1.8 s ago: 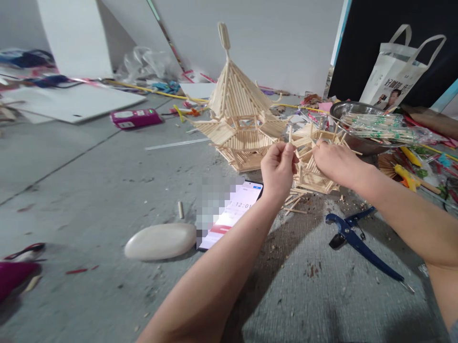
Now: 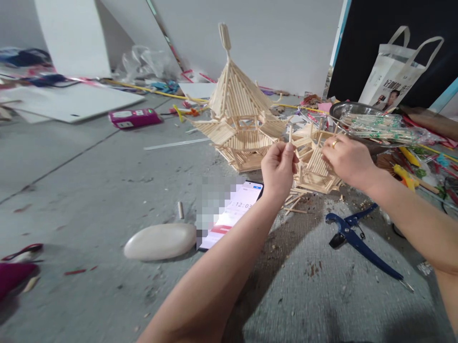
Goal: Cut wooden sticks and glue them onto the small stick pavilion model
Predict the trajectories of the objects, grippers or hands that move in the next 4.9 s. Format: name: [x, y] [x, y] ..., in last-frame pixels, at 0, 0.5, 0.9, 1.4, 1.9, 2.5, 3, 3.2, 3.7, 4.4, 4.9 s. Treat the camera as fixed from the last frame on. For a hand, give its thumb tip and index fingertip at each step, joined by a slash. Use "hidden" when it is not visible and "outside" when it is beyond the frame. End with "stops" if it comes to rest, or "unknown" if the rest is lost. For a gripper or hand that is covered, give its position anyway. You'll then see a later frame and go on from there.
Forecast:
short wooden stick: [291, 137] [291, 137] [294, 141] [294, 142] [329, 180] [330, 172] stops
left hand: [292, 144]/[293, 155] [293, 144]/[293, 156] [294, 147]/[295, 159] [296, 149]/[297, 160] [329, 179]/[326, 194] [331, 174]/[328, 191] [334, 177]/[327, 187] stops
right hand: [324, 156]/[323, 153] [311, 193]/[307, 177] [324, 167]/[318, 169] [321, 156]/[320, 162] [350, 173]/[344, 168] [333, 179]/[327, 169] [333, 179]/[328, 167] stops

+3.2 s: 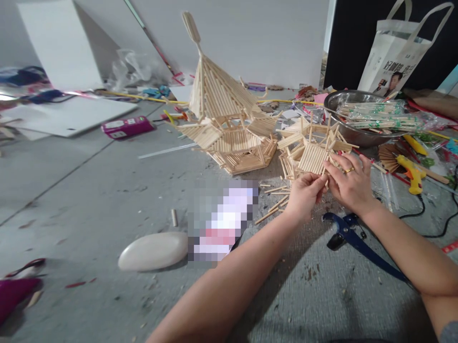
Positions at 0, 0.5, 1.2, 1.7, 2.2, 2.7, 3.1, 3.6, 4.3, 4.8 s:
blue pipe cutter: [348, 234] [348, 234] [348, 234] [348, 234] [353, 233] [365, 220] [375, 214] [369, 222] [382, 210] [376, 219]
short wooden stick: [325, 170] [326, 169] [326, 170] [326, 170] [342, 180] [323, 191] [326, 196] [325, 203] [344, 221] [344, 228]
left hand: [328, 174]/[322, 185] [328, 173]/[322, 183] [329, 175]/[322, 182] [328, 172]/[322, 184] [341, 189]/[337, 195] [323, 202]/[322, 207] [328, 209]/[328, 212] [329, 215]/[325, 223] [339, 232]/[338, 242] [344, 238]/[343, 244]
right hand: [329, 177]/[324, 164] [330, 177]/[324, 163] [330, 176]/[325, 163] [330, 178]/[324, 161] [357, 230]/[368, 224] [377, 234]/[375, 226] [384, 234]/[391, 241] [367, 252]/[342, 236] [354, 217]/[355, 213] [349, 226]/[349, 224]

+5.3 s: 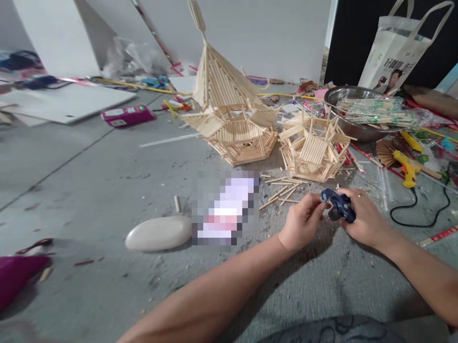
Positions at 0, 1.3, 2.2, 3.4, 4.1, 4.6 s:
blue pipe cutter: [338, 205] [337, 208] [338, 208] [338, 210] [364, 192] [351, 174]
left hand: [325, 206]/[326, 207] [323, 214]/[325, 220] [327, 215]/[327, 219] [325, 217]/[327, 222] [301, 176]/[300, 182] [303, 176]/[300, 183]
right hand: [343, 215]/[338, 194] [344, 219]/[339, 206] [347, 219]/[342, 210] [346, 221]/[342, 210] [351, 203]/[350, 192] [341, 186]/[338, 178]

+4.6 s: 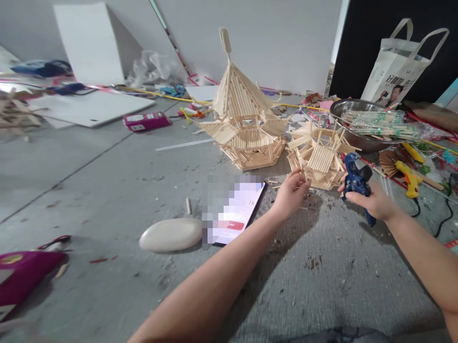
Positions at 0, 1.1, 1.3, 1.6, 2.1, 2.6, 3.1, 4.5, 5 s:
small stick pavilion model: [320, 157] [323, 163] [323, 163] [323, 163] [322, 163] [323, 163] [327, 167] hidden [323, 159]
blue pipe cutter: [356, 182] [360, 199] [359, 202] [359, 203] [359, 201] [355, 206] [375, 187] [375, 187] [369, 189]
short wooden stick: hidden hidden hidden hidden hidden hidden [339, 220] hidden [325, 201]
left hand: [310, 183]/[306, 190] [316, 197]/[317, 200] [316, 197]/[317, 200] [316, 197]/[317, 200] [316, 196]/[317, 200] [316, 196]/[317, 199] [338, 227]/[341, 232] unknown
right hand: [347, 194]/[343, 185] [352, 212]/[347, 196] [352, 213]/[346, 196] [351, 212]/[347, 197] [352, 212]/[349, 196] [350, 215]/[345, 198] [362, 196]/[366, 179] [361, 195]/[366, 178] [358, 198]/[360, 181]

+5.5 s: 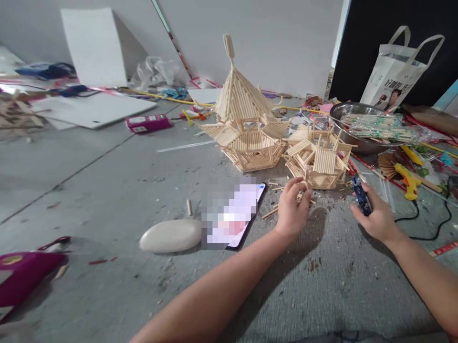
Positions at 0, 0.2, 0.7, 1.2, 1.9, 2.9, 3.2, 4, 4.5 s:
blue pipe cutter: [361, 196] [351, 203] [340, 210] [339, 213] stops
short wooden stick: [320, 198] [318, 196] [331, 209] [327, 212] [328, 213] [331, 212] [330, 213] hidden hidden
left hand: [309, 191]/[310, 194] [321, 201]/[321, 203] [326, 216]/[332, 217] [325, 219]/[331, 223] [324, 220]/[331, 222] [325, 219]/[331, 220] [324, 219]/[331, 220] [326, 220]/[327, 227] [328, 220]/[329, 227]
right hand: [352, 206]/[354, 188] [349, 213]/[346, 193] [347, 221]/[340, 203] [346, 224]/[340, 209] [346, 225]/[340, 209] [346, 225]/[339, 208] [346, 226]/[340, 209] [346, 225]/[343, 213] [346, 224]/[344, 216]

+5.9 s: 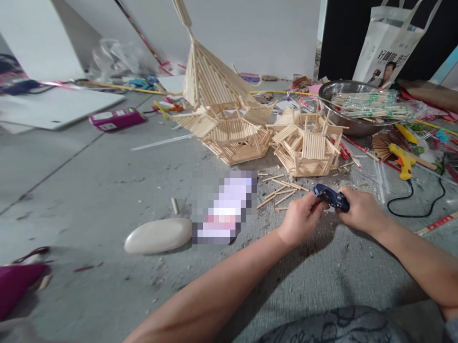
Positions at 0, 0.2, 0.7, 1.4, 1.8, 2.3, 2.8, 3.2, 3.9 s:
blue pipe cutter: [331, 197] [332, 197] [354, 177] [343, 182] [361, 154] [350, 153] [349, 155] stops
short wooden stick: hidden hidden [326, 193] [319, 181] [323, 167] [326, 163] stops
left hand: [323, 205]/[326, 210] [323, 203]/[326, 209] [331, 201]/[329, 206] [322, 187]/[319, 195] [327, 173]/[327, 175] [328, 161]/[326, 172] stops
right hand: [339, 207]/[339, 201] [339, 207]/[340, 204] [346, 192]/[346, 187] [346, 194]/[343, 178] [348, 164]/[346, 160] [340, 161]/[336, 154] [338, 166]/[336, 156] stops

